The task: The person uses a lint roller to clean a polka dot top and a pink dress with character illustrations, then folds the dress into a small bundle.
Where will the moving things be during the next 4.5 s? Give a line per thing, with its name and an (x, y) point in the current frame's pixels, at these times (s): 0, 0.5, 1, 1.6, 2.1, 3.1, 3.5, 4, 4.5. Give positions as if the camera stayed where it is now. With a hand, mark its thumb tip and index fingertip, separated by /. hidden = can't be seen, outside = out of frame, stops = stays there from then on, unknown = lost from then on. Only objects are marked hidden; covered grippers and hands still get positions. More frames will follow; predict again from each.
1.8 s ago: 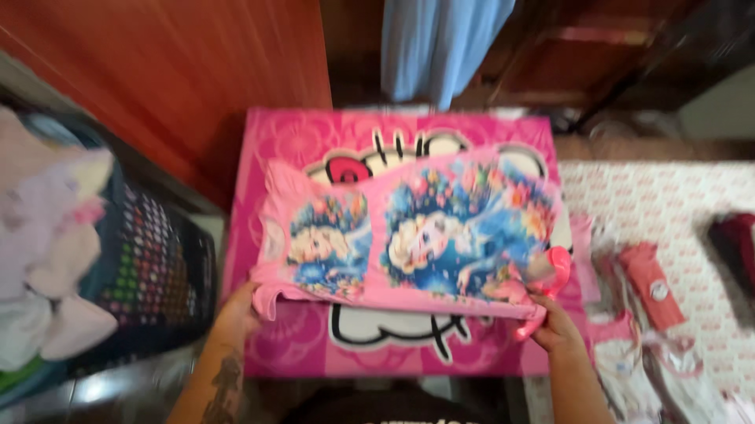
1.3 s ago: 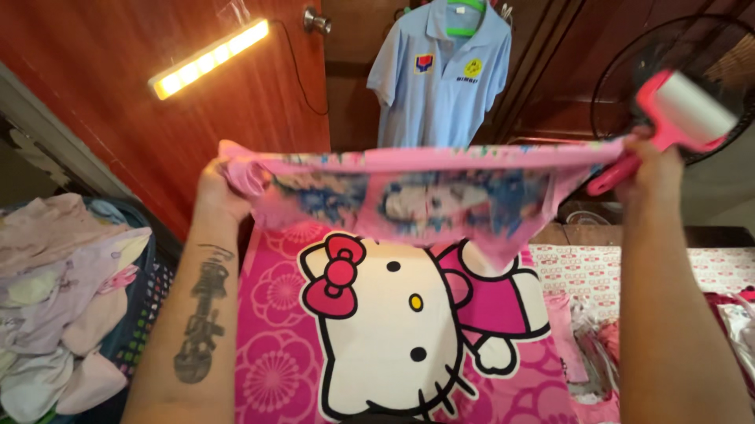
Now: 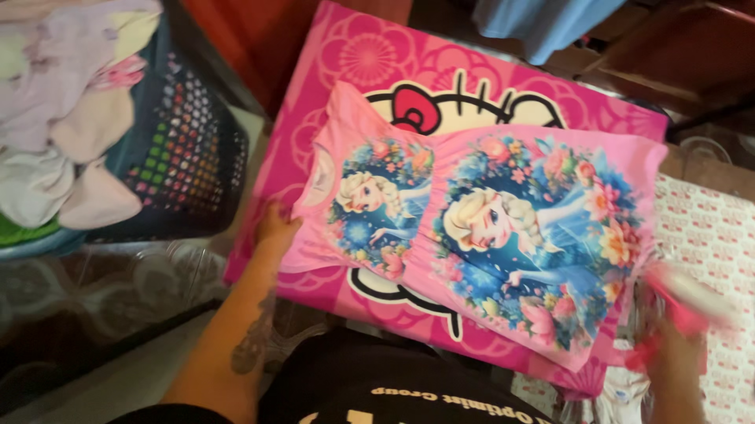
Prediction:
pink dress with character print: (472, 224) (471, 206) stops
pink lint roller: (678, 309) (361, 230) (353, 226) (364, 228) (378, 231) (448, 219) (377, 171) (408, 145) (386, 91)
left hand: (300, 220)/(287, 212) (305, 237)/(312, 210) (310, 241)/(314, 211) (307, 238)/(311, 208) (356, 240)/(352, 213) (360, 243)/(371, 216) (392, 265)/(409, 249) (374, 235)/(378, 186) (356, 225)/(348, 191)
right hand: (648, 307)/(648, 310) (379, 247)/(377, 227) (375, 243)/(370, 222) (379, 244)/(379, 223) (395, 245)/(396, 225) (478, 240)/(471, 220) (394, 190)/(396, 175) (428, 163)/(431, 151) (395, 105)/(401, 98)

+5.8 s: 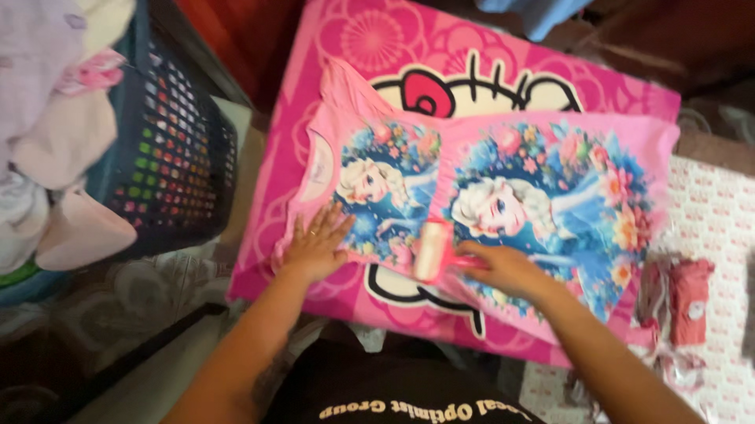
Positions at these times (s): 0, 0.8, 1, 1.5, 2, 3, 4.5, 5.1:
pink dress with character print: (478, 203) (478, 203) (478, 203) (469, 209) (465, 204) (475, 216) (467, 217) (467, 217)
pink lint roller: (439, 252) (537, 305) (565, 326) (665, 373) (615, 349) (695, 348) (550, 329) (632, 341)
left hand: (346, 252)/(352, 217) (415, 274)/(409, 232) (396, 275)/(391, 244) (375, 271)/(340, 266) (383, 257)/(382, 258) (390, 268)/(381, 270) (487, 303)/(474, 269) (510, 320)/(510, 284)
right hand: (458, 274)/(451, 250) (561, 325)/(553, 300) (592, 350)/(583, 324) (625, 387)/(617, 381) (579, 333)/(576, 329) (643, 354)/(646, 353) (567, 347)/(560, 324) (662, 348)/(649, 344)

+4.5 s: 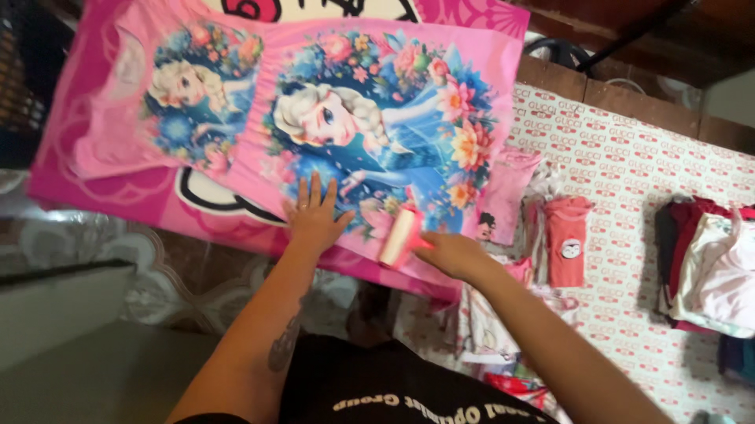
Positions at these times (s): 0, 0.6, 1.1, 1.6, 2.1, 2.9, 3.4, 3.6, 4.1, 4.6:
pink lint roller: (406, 239) (486, 248) (294, 113) (291, 122) (364, 144) (424, 171) (445, 181) (494, 197) (435, 115) (296, 50)
left hand: (352, 218)/(341, 185) (372, 233)/(370, 196) (238, 136)/(244, 101) (234, 147)/(246, 107) (239, 135)/(239, 100) (382, 172)/(372, 142) (386, 186)/(387, 154) (388, 186)/(388, 154) (321, 116)/(311, 78) (290, 76)/(286, 52)
right hand: (415, 253)/(422, 236) (507, 249)/(506, 252) (308, 130)/(315, 111) (300, 132)/(304, 116) (381, 155)/(384, 141) (440, 183)/(438, 170) (465, 192)/(463, 180) (512, 210)/(511, 198) (456, 130)/(455, 116) (314, 58)/(316, 41)

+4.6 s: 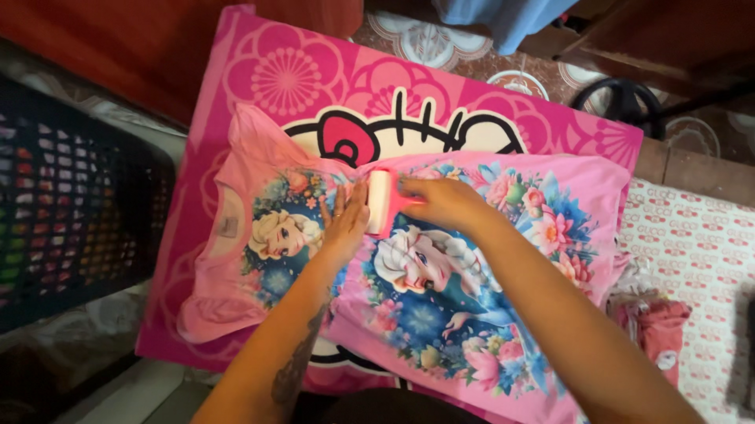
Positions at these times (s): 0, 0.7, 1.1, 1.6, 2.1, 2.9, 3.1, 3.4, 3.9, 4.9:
pink lint roller: (386, 203) (533, 234) (536, 236) (607, 254) (460, 213) (537, 240) (563, 190) (611, 218) (637, 173) (380, 237)
left hand: (368, 210)/(363, 183) (381, 240)/(353, 189) (481, 258)/(476, 217) (486, 266)/(475, 218) (406, 242)/(369, 195) (476, 272)/(474, 212) (492, 284)/(498, 226) (515, 302)/(534, 252) (521, 313)/(544, 264) (293, 227)/(284, 190)
right hand: (408, 214)/(404, 189) (555, 247)/(550, 227) (568, 253)/(561, 232) (642, 267)/(633, 250) (481, 239)/(475, 219) (539, 265)/(542, 249) (559, 211)/(566, 194) (617, 244)/(620, 228) (639, 201)/(629, 191) (402, 250)/(400, 233)

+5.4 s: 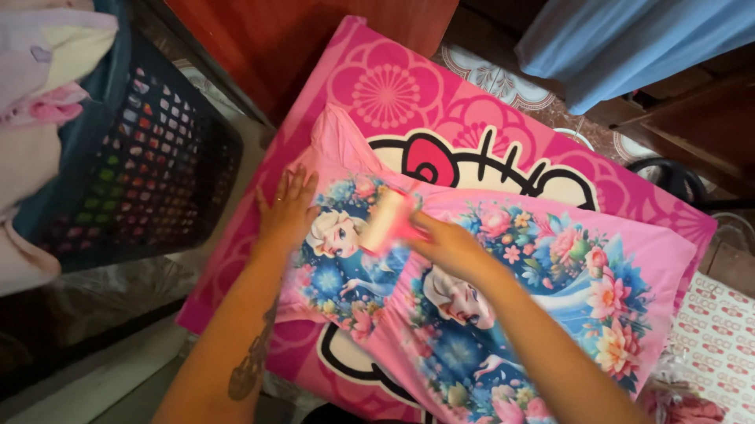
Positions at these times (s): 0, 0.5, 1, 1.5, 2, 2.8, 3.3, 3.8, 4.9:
pink dress with character print: (454, 283) (454, 283) (454, 283) (454, 283) (454, 283) (465, 291) (463, 285) (470, 272) outside
pink lint roller: (390, 223) (368, 207) (321, 172) (331, 138) (611, 332) (604, 392) (505, 420) (567, 408) outside
left hand: (318, 210)/(314, 172) (319, 229)/(311, 170) (328, 230)/(281, 189) (325, 230)/(273, 193) (389, 311)/(396, 268) (407, 372)/(423, 328) (311, 324)/(325, 297) (251, 266)/(252, 256) (160, 252)/(179, 243)
right hand: (405, 244)/(413, 213) (381, 227)/(386, 201) (336, 192)/(343, 170) (349, 173)/(362, 147) (588, 363)/(622, 361) outside outside outside outside

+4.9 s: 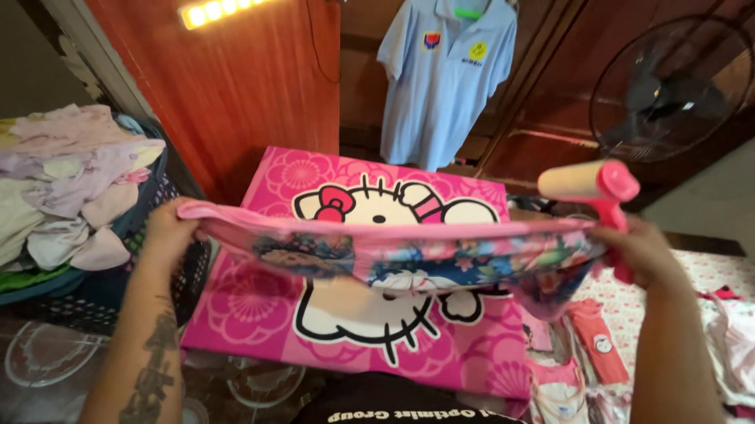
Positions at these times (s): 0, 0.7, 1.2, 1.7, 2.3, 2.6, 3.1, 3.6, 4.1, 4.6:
pink dress with character print: (401, 253) (386, 259) (379, 257) (378, 250) (383, 249) (375, 248) (361, 245) (354, 242) (349, 236) (349, 236)
pink lint roller: (593, 194) (476, 179) (492, 183) (426, 317) (430, 319) (424, 298) (301, 265) (287, 263) (251, 254) (268, 241)
left hand: (199, 212)/(207, 209) (254, 189)/(253, 190) (264, 225)/(252, 215) (247, 293)/(233, 290) (230, 301)/(227, 303) (244, 286)/(235, 291) (239, 281)/(234, 283) (234, 283)/(231, 284) (249, 293)/(247, 293) (313, 295)/(302, 266)
right hand: (593, 229)/(591, 227) (485, 195)/(494, 190) (479, 200)/(491, 195) (446, 329)/(449, 314) (448, 333)/(449, 324) (436, 312)/(441, 302) (313, 275)/(309, 266) (299, 268)/(294, 263) (265, 260)/(259, 254) (286, 242)/(290, 238)

